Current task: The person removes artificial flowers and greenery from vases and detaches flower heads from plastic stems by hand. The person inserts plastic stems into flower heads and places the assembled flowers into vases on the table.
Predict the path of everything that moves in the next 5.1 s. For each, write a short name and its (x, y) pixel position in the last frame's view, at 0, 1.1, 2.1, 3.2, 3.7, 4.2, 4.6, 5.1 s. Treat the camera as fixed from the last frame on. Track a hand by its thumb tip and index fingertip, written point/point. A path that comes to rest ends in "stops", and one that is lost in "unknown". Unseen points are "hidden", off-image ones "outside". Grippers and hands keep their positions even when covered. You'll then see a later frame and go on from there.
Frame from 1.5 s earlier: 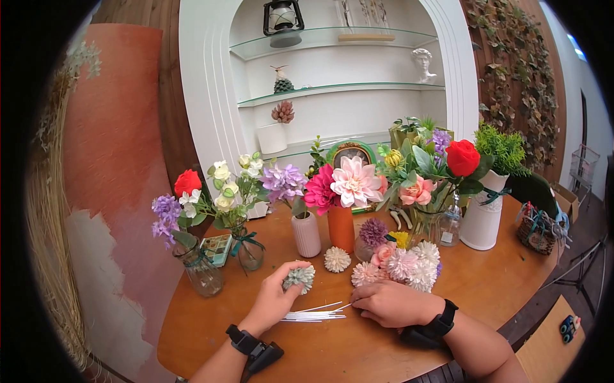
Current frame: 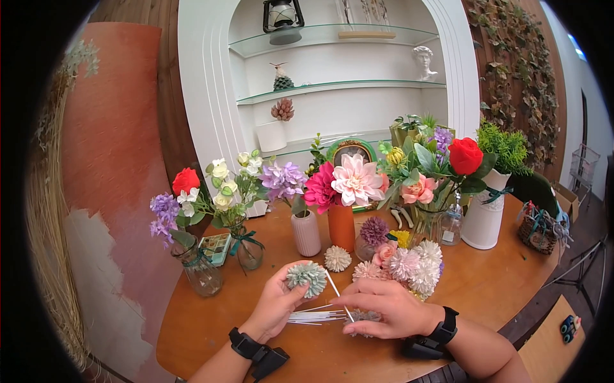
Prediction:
sage green pompom flower head: (307, 279) (310, 281) (316, 285) (338, 304) (394, 230) (408, 220) (389, 224) (395, 219)
white plastic stem: (340, 296) (333, 305) hidden (345, 327) (372, 257) hidden hidden hidden
left hand: (308, 283)/(310, 263) (311, 289)/(314, 265) (317, 297)/(321, 269) (333, 308)/(330, 282) (313, 290)/(318, 294) (310, 282)/(313, 278) unknown
right hand: (346, 332)/(336, 299) (346, 337)/(336, 315) unknown

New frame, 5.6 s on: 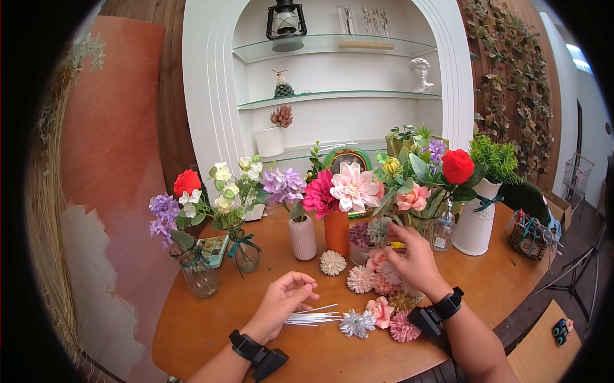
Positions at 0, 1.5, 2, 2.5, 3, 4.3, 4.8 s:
silver flower head: (357, 324) (308, 298) (311, 295) (316, 291) (327, 300) (313, 278) (307, 277)
white plastic stem: hidden (322, 307) (316, 307) (324, 305) hidden (335, 283) (331, 282)
right hand: (389, 250)/(391, 225) (354, 321)/(350, 313) (353, 317)/(351, 309) (351, 310)/(348, 300) (347, 319)/(340, 314) (359, 285)/(365, 282) (361, 290)/(352, 290)

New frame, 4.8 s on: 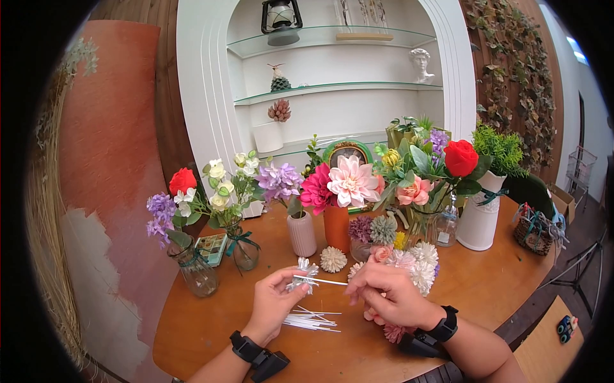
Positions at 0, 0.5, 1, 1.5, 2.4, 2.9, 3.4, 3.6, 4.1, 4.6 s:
silver flower head: (304, 276) (306, 275) (306, 275) (305, 276) (305, 275) (304, 275) (307, 275) (309, 276) (310, 277) (323, 255)
white plastic stem: (329, 282) (326, 297) (325, 297) (325, 297) (325, 298) (324, 297) (324, 297) (324, 298) (324, 298) (331, 285)
right hand: (360, 290)/(350, 289) (348, 313)/(336, 308) (347, 317)/(334, 311) unknown

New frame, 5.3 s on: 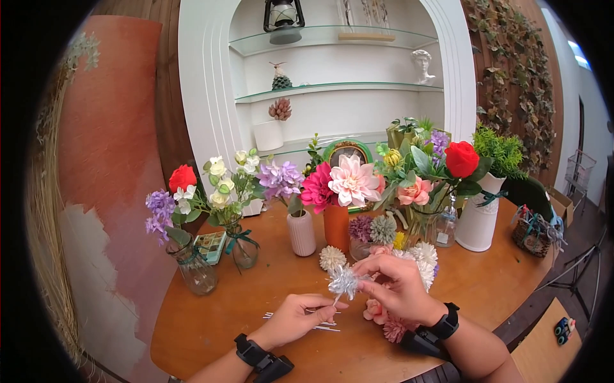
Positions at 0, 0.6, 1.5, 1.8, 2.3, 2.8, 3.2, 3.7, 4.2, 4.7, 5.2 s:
silver flower head: (343, 282) (365, 256) (381, 227) (380, 223) (372, 228) (372, 235) stops
pink pompom flower head: (397, 328) (397, 328) (397, 328) (397, 328) (397, 328) (397, 328) (397, 328) (397, 328) (397, 328) (397, 328) (351, 319)
white plastic stem: (337, 300) (335, 282) hidden hidden hidden hidden hidden hidden hidden hidden hidden
white plastic stem: hidden hidden hidden hidden hidden hidden (325, 314) (327, 301) (347, 299) (359, 316) (359, 279)
left hand: (336, 311)/(344, 306) (328, 297)/(333, 287) (313, 289)/(319, 281) unknown
right hand: (359, 283)/(359, 269) (371, 271)/(378, 256) (391, 240)/(393, 230) (391, 234)/(391, 227) (384, 238)/(383, 232) (371, 252)/(379, 250) (350, 315)/(363, 308) (353, 303)/(350, 291) (357, 288)/(354, 282) (371, 322)/(365, 315) (359, 286)/(362, 281)

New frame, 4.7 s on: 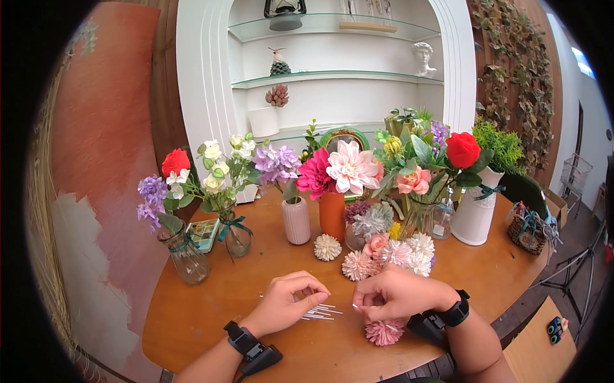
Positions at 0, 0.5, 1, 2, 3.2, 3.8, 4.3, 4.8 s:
pink pompom flower head: (384, 329) (349, 309) (333, 287) (309, 266) hidden (308, 266) stops
white plastic stem: (356, 306) (356, 268) (357, 275) (330, 270) (334, 268) (328, 275) (332, 286) (327, 284)
left hand: (325, 296)/(325, 293) (332, 316)/(342, 302) (324, 299)/(326, 293) (309, 276)/(301, 256) unknown
right hand: (368, 313)/(362, 306) (356, 276)/(359, 270) (361, 258)/(357, 252) (357, 274)/(350, 270) (358, 271)/(351, 263) (351, 286)/(340, 274) (345, 300)/(332, 289) (344, 299)/(331, 292)

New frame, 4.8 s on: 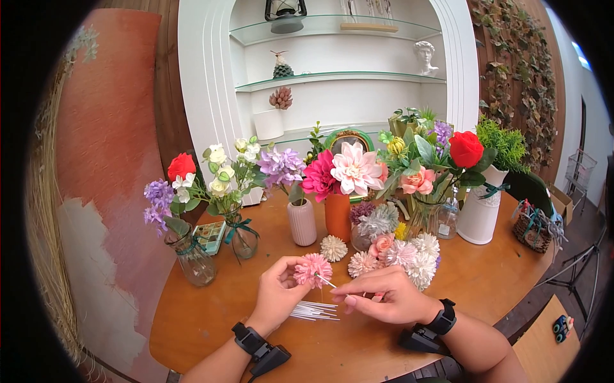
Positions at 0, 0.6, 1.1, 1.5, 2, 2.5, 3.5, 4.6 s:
pink pompom flower head: (313, 271) (311, 269) (310, 268) (309, 267) (312, 269) (308, 263) (310, 256) (206, 216)
white plastic stem: (333, 285) (333, 285) (331, 284) (330, 284) (332, 286) (326, 284) (317, 290) hidden
right hand: (349, 300)/(336, 292) (348, 299)/(335, 292) (347, 299)/(335, 291) (350, 300)/(335, 292) (348, 302)/(335, 294) (345, 305)/(333, 299) (344, 300)/(345, 285) (349, 286)/(350, 271)

